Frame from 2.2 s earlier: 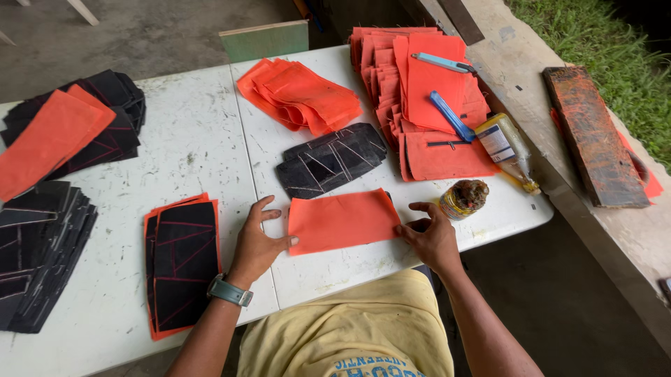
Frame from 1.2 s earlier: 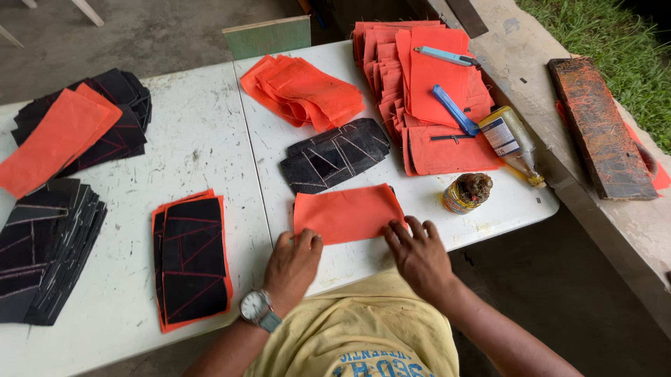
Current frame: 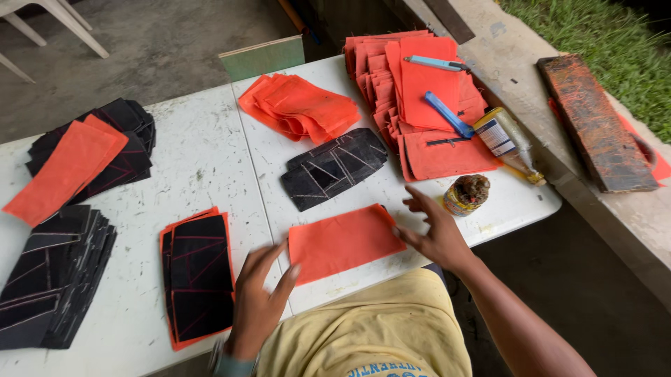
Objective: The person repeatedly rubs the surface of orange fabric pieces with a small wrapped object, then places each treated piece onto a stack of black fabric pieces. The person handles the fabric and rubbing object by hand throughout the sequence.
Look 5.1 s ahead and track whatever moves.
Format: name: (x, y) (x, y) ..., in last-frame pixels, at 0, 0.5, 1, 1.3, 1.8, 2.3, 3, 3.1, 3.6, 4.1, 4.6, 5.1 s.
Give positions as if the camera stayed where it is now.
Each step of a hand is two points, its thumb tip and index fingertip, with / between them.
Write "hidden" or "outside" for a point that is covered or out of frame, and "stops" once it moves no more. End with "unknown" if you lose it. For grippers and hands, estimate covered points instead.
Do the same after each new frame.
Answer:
left hand: (296, 269)/(285, 242) (334, 231)/(319, 224) (323, 228)/(316, 228) (317, 224)/(310, 227) (312, 221)/(304, 223) (292, 233)/(280, 221) (297, 229)/(279, 217) (290, 210)/(276, 210) (367, 240)/(371, 229) (377, 230)/(380, 216) (335, 258)/(326, 224) (352, 258)/(332, 215)
right hand: (398, 232)/(410, 184) (381, 219)/(379, 154) (358, 221)/(353, 200) (354, 214)/(356, 197) (357, 211)/(350, 192) (332, 249)/(319, 231) (321, 282)/(301, 259) (335, 258)/(323, 234) (379, 218)/(384, 188) (393, 210)/(389, 204) (336, 246)/(337, 211) (403, 245)/(409, 211)

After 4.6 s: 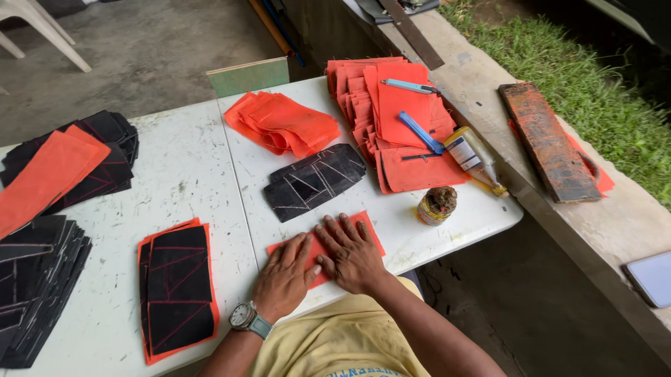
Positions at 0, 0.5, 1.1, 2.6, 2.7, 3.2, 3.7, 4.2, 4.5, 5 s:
orange fabric sheet backed with a black panel: (324, 249) (330, 240) (331, 237) (333, 240) (332, 237) (337, 237) (334, 234) (333, 241) stops
small jar with yellow label and crusted brown top: (437, 205) (437, 205) (384, 208) (361, 216) (363, 209) (312, 260) (322, 266) (342, 234) (402, 204) (356, 196)
left hand: (318, 267)/(309, 235) (334, 267)/(315, 227) (298, 260)/(320, 237) (299, 266)/(320, 236) (300, 266)/(321, 236) (301, 267)/(316, 234) (297, 270)/(317, 238) (297, 264)/(318, 237) (296, 253)/(316, 239) (338, 254)/(333, 226)
right hand: (318, 256)/(319, 223) (382, 254)/(388, 222) (378, 227)/(397, 187) (364, 229)/(369, 191) (366, 227)/(375, 196) (328, 272)/(320, 238) (325, 285)/(326, 251) (350, 243)/(352, 209) (395, 216)/(412, 182) (354, 212)/(361, 175)

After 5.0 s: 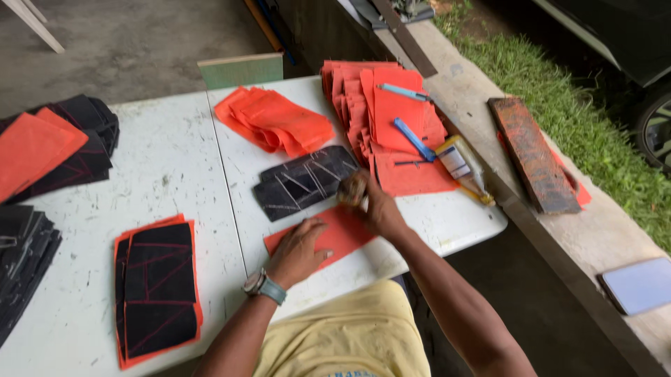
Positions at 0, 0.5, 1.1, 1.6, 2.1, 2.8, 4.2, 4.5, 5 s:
orange fabric sheet backed with a black panel: (323, 238) (324, 232) (323, 232) (320, 271) (307, 242) (309, 241) (312, 236) (315, 237) (303, 249)
small jar with yellow label and crusted brown top: (353, 190) (363, 194) (361, 182) (402, 255) (329, 247) (334, 208) (322, 258) (327, 276) (348, 216)
left hand: (331, 248)/(326, 219) (331, 251)/(329, 225) (343, 246)/(337, 215) (323, 294)/(313, 264) (292, 251)/(304, 220) (286, 249)/(307, 216) (287, 261)/(311, 216) (287, 261)/(312, 217) (274, 248)/(313, 231)
right hand: (348, 206)/(356, 169) (361, 225)/(369, 189) (356, 206)/(369, 167) (393, 278)/(409, 223) (334, 261)/(337, 215) (335, 219)/(336, 185) (323, 281)/(318, 245) (333, 284)/(325, 250) (345, 240)/(346, 211)

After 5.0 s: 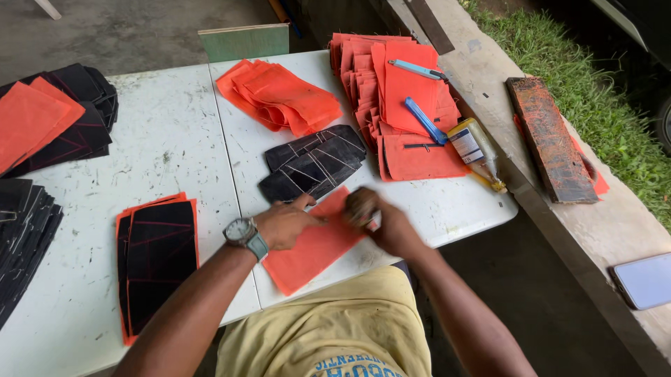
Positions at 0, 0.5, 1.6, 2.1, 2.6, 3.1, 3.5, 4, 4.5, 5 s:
orange fabric sheet backed with a black panel: (315, 241) (328, 251) (331, 248) (329, 229) (332, 253) (183, 278) (183, 269) (172, 241) stops
small jar with yellow label and crusted brown top: (362, 209) (351, 186) (403, 231) (443, 194) (437, 193) stops
black stitched fabric panel: (312, 172) (312, 172) (312, 172) (312, 172) (312, 172) (312, 172) (312, 172) (328, 182) (369, 150) (369, 178)
left hand: (286, 238)/(325, 223) (331, 264)/(333, 228) (337, 263)/(333, 235) (306, 254)/(305, 225) (309, 267)/(310, 240) (158, 221)/(155, 203) (204, 197)/(208, 179) (301, 211)/(294, 208) (292, 185)/(285, 173) (277, 139)/(272, 134)
right hand: (358, 235)/(360, 205) (349, 198)/(355, 163) (403, 253)/(410, 213) (431, 217)/(485, 172) (436, 202)/(437, 162) (242, 331)/(224, 324) (246, 341)/(227, 310) (328, 214)/(314, 190) (383, 161)/(376, 131) (392, 194)/(381, 180)

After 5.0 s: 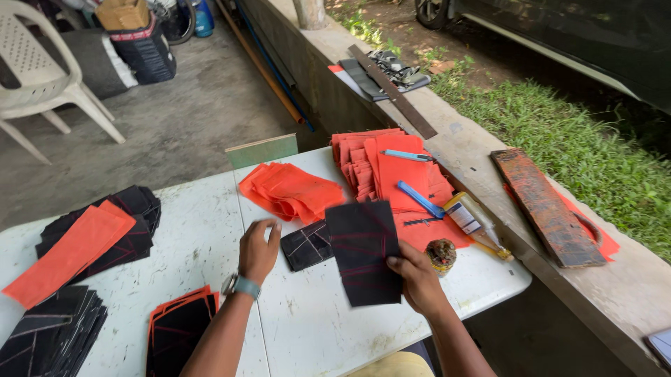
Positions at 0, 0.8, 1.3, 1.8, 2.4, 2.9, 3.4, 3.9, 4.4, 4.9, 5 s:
black stitched fabric panel: (364, 253) (345, 299) stops
thin orange fabric sheet: hidden (297, 187) (299, 183) (252, 141) (190, 155) (280, 211) (275, 218) (220, 193) (90, 227) (295, 332) (318, 352)
loose bunch of thin orange sheets: (291, 193) (291, 193) (296, 187) (294, 188) (288, 199) (294, 205) (290, 200) (290, 212) (286, 226) stops
left hand: (279, 226)/(275, 222) (313, 209)/(312, 205) (306, 188)/(304, 190) (202, 106)/(205, 108) (126, 104)/(129, 111) (277, 187)/(279, 193) (292, 202)/(292, 204) (181, 199)/(181, 202) (51, 215)/(53, 216) (315, 335)/(315, 333) (326, 334)/(327, 333)
right hand: (387, 266)/(376, 254) (336, 222)/(348, 217) (320, 206)/(337, 202) (322, 214)/(339, 205) (321, 221)/(334, 208) (329, 200)/(347, 181) (299, 200)/(318, 180) (331, 214)/(340, 204) (334, 220)/(333, 216) (343, 336)/(328, 304) (356, 334)/(352, 320)

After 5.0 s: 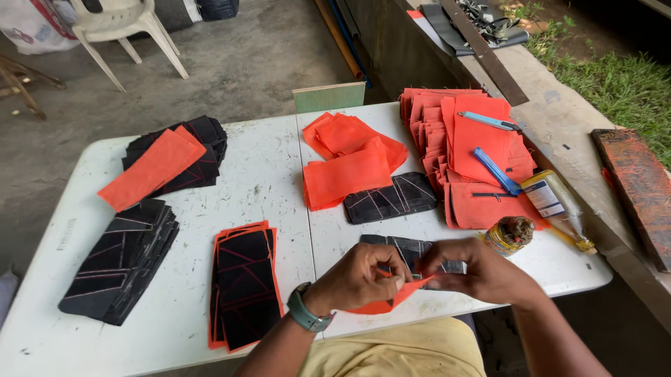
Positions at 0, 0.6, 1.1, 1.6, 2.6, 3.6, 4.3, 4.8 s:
thin orange fabric sheet: (386, 298) (454, 275) (432, 235) (426, 246) (408, 259) (408, 261) (413, 263) (408, 256)
left hand: (398, 284)/(398, 283) (397, 272)/(379, 240) (386, 287)/(390, 273) (380, 284)/(381, 275) (364, 278)/(347, 256) (360, 281)/(343, 259) (365, 287)/(367, 263) (379, 295)/(399, 270)
right hand: (427, 289)/(423, 275) (509, 262)/(498, 246) (509, 240)/(508, 214) (502, 242)/(502, 227) (464, 275)/(479, 264) (461, 279)/(479, 267) (466, 290)/(458, 278) (453, 310)/(426, 272)

